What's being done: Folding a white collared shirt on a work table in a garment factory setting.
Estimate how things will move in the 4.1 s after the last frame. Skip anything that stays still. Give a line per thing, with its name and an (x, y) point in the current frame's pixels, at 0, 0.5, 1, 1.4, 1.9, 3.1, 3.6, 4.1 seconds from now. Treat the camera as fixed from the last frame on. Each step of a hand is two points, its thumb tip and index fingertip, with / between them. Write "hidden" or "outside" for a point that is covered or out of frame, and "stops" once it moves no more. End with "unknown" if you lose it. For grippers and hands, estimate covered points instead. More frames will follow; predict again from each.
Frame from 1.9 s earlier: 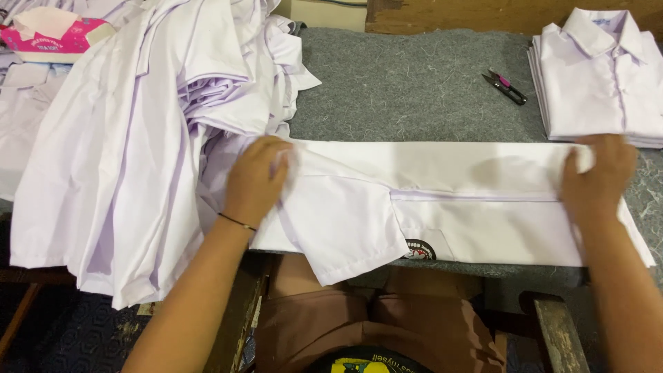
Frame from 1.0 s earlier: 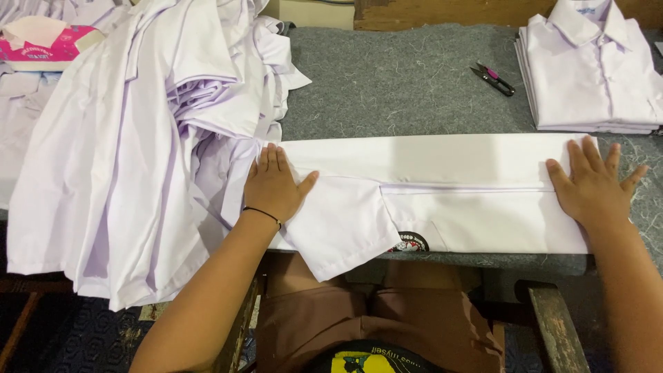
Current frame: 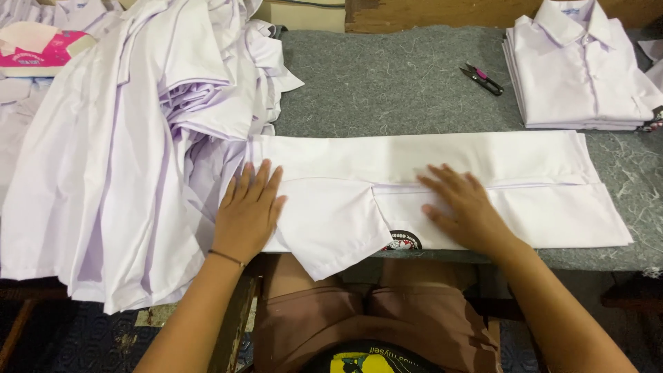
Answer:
white collared shirt: (427, 192) (419, 193) (418, 194) (422, 193) (422, 192) (420, 191) (411, 191) (418, 193)
left hand: (283, 199)/(281, 171) (281, 246)/(293, 223) (289, 239)/(291, 218) (274, 189)/(267, 221) (285, 199)/(269, 219) (345, 181)/(331, 155) (338, 182)/(326, 154) (319, 178)/(307, 151)
right hand: (424, 210)/(417, 178) (383, 219)/(365, 216) (375, 190)/(368, 188) (375, 175)/(375, 182) (373, 173)/(376, 158) (347, 187)/(346, 159) (369, 209)/(368, 170) (554, 178)/(571, 158)

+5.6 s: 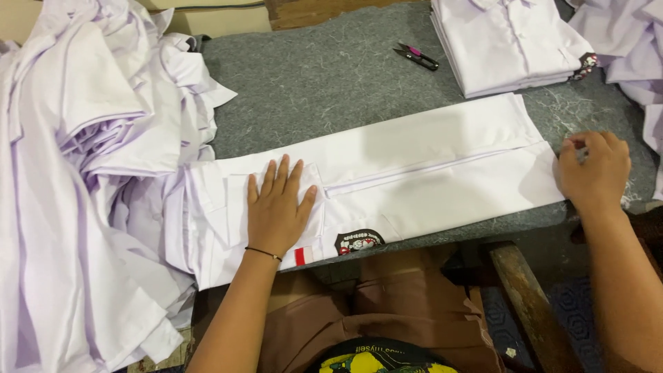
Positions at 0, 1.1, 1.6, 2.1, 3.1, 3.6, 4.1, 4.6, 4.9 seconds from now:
white collared shirt: (373, 186) (371, 185) (354, 190) (345, 194) (347, 197) (351, 193) (349, 195) (341, 199) (343, 198)
left hand: (313, 190)/(299, 163) (312, 191)/(300, 165) (311, 191)/(299, 166) (312, 188)/(298, 167) (311, 193)/(300, 167) (439, 168)/(432, 133) (484, 164)/(475, 147) (495, 163)/(495, 152) (487, 148)/(481, 150)
right hand: (572, 145)/(571, 142) (531, 119)/(548, 118) (486, 128)/(504, 128) (449, 166)/(451, 164) (481, 187)/(484, 171) (511, 184)/(531, 161) (470, 201)/(483, 172) (464, 205)/(477, 182) (463, 206)/(473, 179)

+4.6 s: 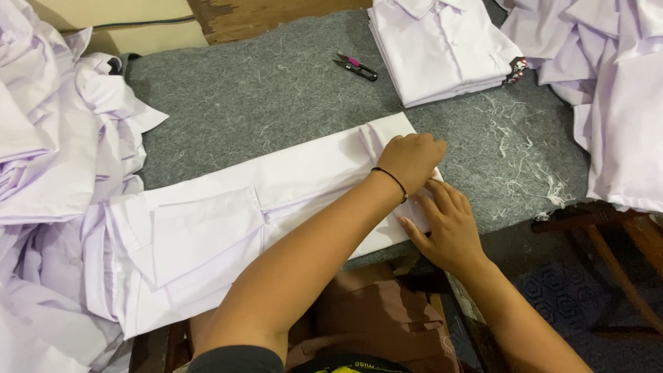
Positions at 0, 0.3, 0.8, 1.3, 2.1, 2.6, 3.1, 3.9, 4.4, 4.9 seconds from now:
left hand: (433, 170)/(432, 159) (422, 157)/(418, 159) (416, 160)/(403, 162) (381, 175)/(392, 168) (393, 181)/(391, 178) (370, 159)/(373, 143) (373, 157)/(374, 133) (385, 180)/(394, 156) (415, 196)/(395, 148) (448, 340)/(458, 331)
right hand: (400, 218)/(411, 193) (399, 220)/(406, 191) (394, 227)/(403, 194) (407, 216)/(417, 193) (403, 212)/(403, 188) (384, 233)/(395, 186) (417, 234)/(405, 204) (433, 179)/(414, 173) (387, 165)/(374, 149) (383, 166)/(363, 145)

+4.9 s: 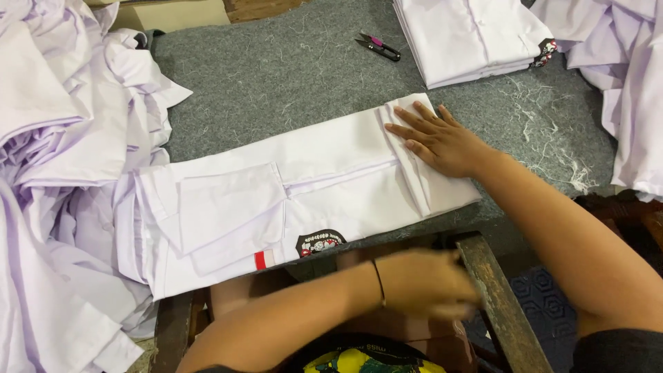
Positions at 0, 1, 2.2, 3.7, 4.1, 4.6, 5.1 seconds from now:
white collared shirt: (304, 193) (303, 195) (301, 195) (305, 192) (304, 193) (303, 194) (252, 205)
left hand: (467, 315)/(477, 307) (444, 247)/(457, 210) (436, 251)/(438, 197) (432, 235)/(432, 187) (429, 229)/(430, 191) (418, 207)/(423, 187) (333, 166)/(358, 144)
right hand: (407, 145)/(387, 125) (408, 144)/(389, 128) (407, 144)/(388, 127) (393, 127)/(386, 106) (448, 124)/(452, 116) (442, 161)/(464, 166) (345, 180)/(348, 156)

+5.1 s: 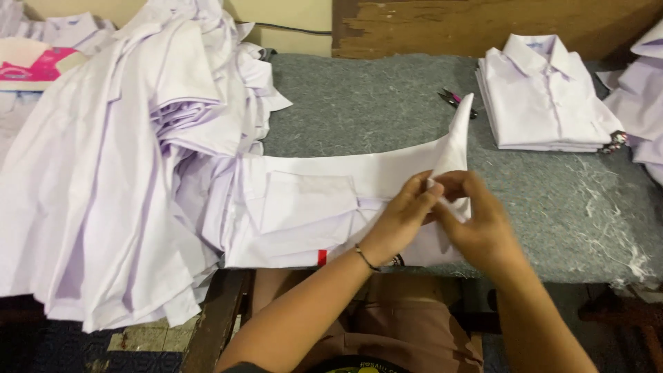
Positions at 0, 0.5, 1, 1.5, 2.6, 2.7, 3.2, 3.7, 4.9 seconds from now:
white collared shirt: (347, 205) (312, 202) (301, 204) (291, 206) (301, 208) stops
left hand: (440, 187)/(453, 177) (319, 218)/(322, 188) (255, 222)/(262, 200) (241, 228)/(238, 205) (238, 232)/(242, 200) (238, 234)/(243, 200) (278, 234)/(280, 200) (331, 235)/(325, 198) (238, 201)/(213, 178)
right hand: (434, 204)/(440, 184) (312, 271)/(308, 226) (324, 263)/(328, 253) (328, 249)/(332, 221) (370, 256)/(362, 241) (376, 257)/(365, 241) (374, 249)/(373, 223) (362, 257)/(362, 223) (357, 207)/(373, 207)

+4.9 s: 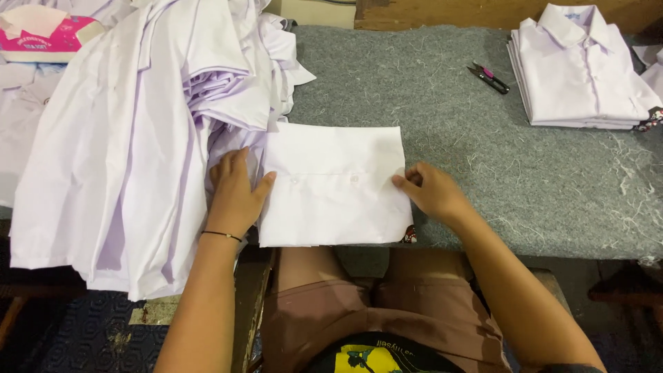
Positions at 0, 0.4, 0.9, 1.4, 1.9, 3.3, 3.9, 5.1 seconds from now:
white collared shirt: (334, 185) (338, 181) (401, 175) (404, 174) (399, 176) stops
left hand: (272, 175)/(245, 152) (280, 176)/(254, 143) (336, 168)/(323, 138) (371, 230)/(374, 205) (368, 230)/(369, 223) (374, 200)/(368, 163) (379, 204)/(355, 158) (355, 183)/(356, 158)
right hand: (391, 181)/(405, 183) (398, 171)/(408, 166) (471, 171)/(484, 160) (405, 242)/(407, 214) (387, 233)/(389, 225) (383, 188)/(388, 176) (386, 190)/(388, 191) (402, 283)/(390, 246)

